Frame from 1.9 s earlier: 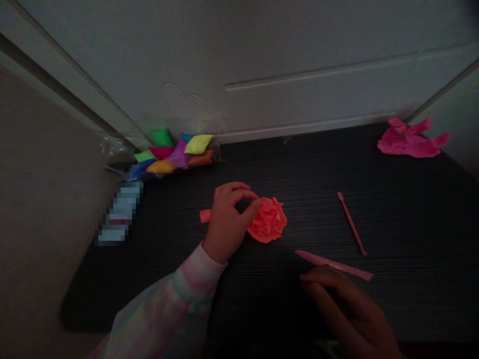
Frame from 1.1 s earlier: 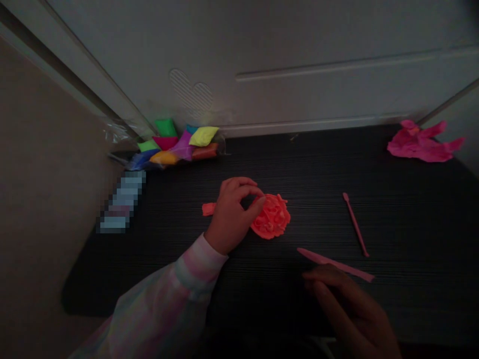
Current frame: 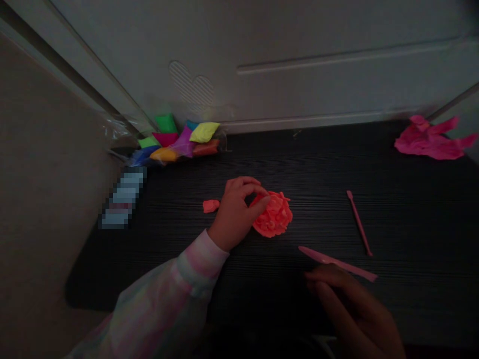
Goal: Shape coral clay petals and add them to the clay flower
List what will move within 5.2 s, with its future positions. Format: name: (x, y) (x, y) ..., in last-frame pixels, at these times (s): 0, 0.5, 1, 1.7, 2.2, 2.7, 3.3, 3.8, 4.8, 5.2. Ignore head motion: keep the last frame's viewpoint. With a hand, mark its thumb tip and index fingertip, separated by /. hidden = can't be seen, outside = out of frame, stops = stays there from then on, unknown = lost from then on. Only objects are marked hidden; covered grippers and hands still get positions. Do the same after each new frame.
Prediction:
left hand: (267, 198)/(269, 199) (266, 198)/(267, 199) (259, 198)/(259, 201) (259, 196)/(260, 200) (263, 204)/(259, 199) (263, 193)/(261, 192) (265, 196)/(265, 195) (268, 197)/(267, 197) (254, 210)/(250, 176) (271, 248)/(252, 184)
right hand: (315, 287)/(304, 280) (315, 285)/(304, 279) (315, 285)/(305, 280) (316, 286)/(306, 280) (315, 284)/(306, 279) (314, 284)/(305, 280) (314, 286)/(305, 280) (314, 285)/(303, 278) (313, 278)/(301, 270) (313, 282)/(297, 265)

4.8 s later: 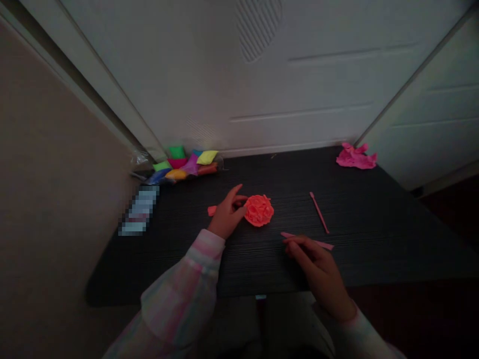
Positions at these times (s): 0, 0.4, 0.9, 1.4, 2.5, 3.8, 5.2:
coral clay flower: (259, 210) (256, 210) (251, 199) (257, 199) stops
small coral clay lump: (212, 210) (212, 210) (212, 210) (212, 210) (227, 244) (247, 242) (231, 243)
left hand: (248, 208)/(243, 185) (261, 235)/(245, 189) (258, 216)/(234, 182) (264, 216)/(242, 180) (233, 233)/(231, 223) (248, 248)/(248, 241) (229, 246)/(224, 243)
right hand: (289, 244)/(282, 244) (288, 244)/(279, 241) (287, 246)/(279, 245) (286, 246)/(280, 245) (258, 246)/(259, 230) (245, 245)/(244, 248) (241, 238)/(243, 236)

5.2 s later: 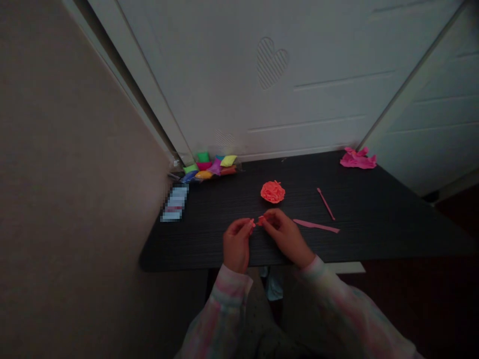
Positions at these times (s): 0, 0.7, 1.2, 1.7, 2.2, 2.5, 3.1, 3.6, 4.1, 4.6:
small coral clay lump: (252, 224) (238, 216) (239, 220) (239, 219) (237, 221) (247, 222) (266, 227) (267, 224) stops
coral clay scrap with a pointed tail: (261, 219) hidden hidden (235, 204) (238, 207) stops
left hand: (252, 223)/(248, 221) (236, 218)/(233, 216) (238, 218)/(236, 218) (240, 219)/(236, 217) (236, 217)/(234, 220) (247, 220)/(243, 218) (270, 230)/(271, 220) (268, 222)/(267, 224) (262, 221)/(272, 223) (273, 227)/(272, 224)
right hand: (261, 218)/(262, 217) (238, 214)/(237, 205) (243, 215)/(241, 206) (233, 214)/(232, 205) (237, 211)/(236, 203) (258, 224)/(252, 217) (267, 227)/(265, 231) (268, 228)/(264, 227) (270, 224)/(270, 222) (272, 223)/(272, 228)

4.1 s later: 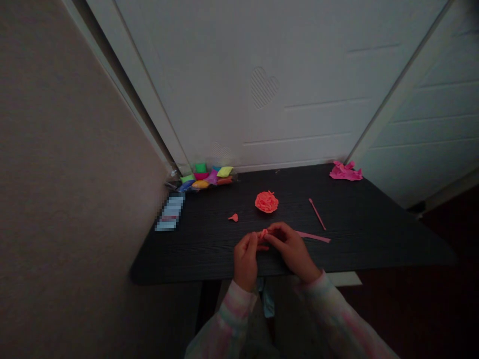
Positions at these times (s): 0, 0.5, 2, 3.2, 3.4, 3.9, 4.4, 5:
left hand: (257, 232)/(267, 234) (267, 238)/(266, 235) (260, 234)/(260, 231) (262, 235)/(265, 238) (261, 234)/(265, 238) (267, 237)/(268, 235) (264, 235)/(264, 236) (259, 234)/(257, 232)

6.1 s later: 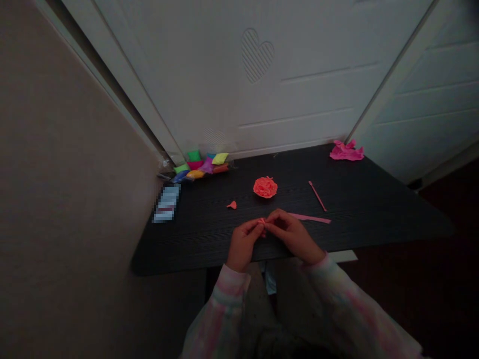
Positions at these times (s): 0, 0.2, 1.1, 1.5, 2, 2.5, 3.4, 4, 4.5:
left hand: (265, 225)/(269, 223) (265, 226)/(271, 225) (261, 220)/(263, 222) (259, 221)/(253, 213) (262, 222)/(263, 216) (265, 223)/(265, 221) (262, 221)/(263, 220) (263, 220)/(266, 223) (267, 224)/(268, 224)
right hand: (265, 225)/(266, 225) (265, 226)/(259, 216) (264, 223)/(262, 221) (263, 225)/(259, 222) (265, 222)/(263, 225) (266, 221)/(265, 222) (264, 223)/(263, 224) (263, 225)/(262, 227) (263, 227)/(258, 223)

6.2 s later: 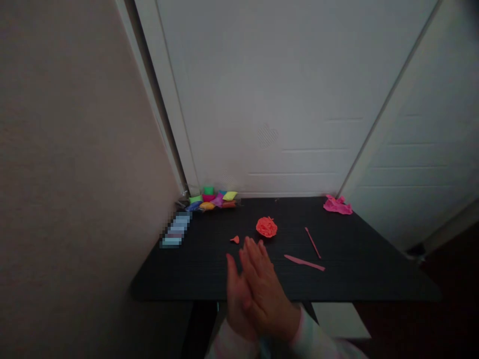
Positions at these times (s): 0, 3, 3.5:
right hand: (236, 308)/(235, 252) (301, 285)/(285, 248) (245, 302)/(250, 262)

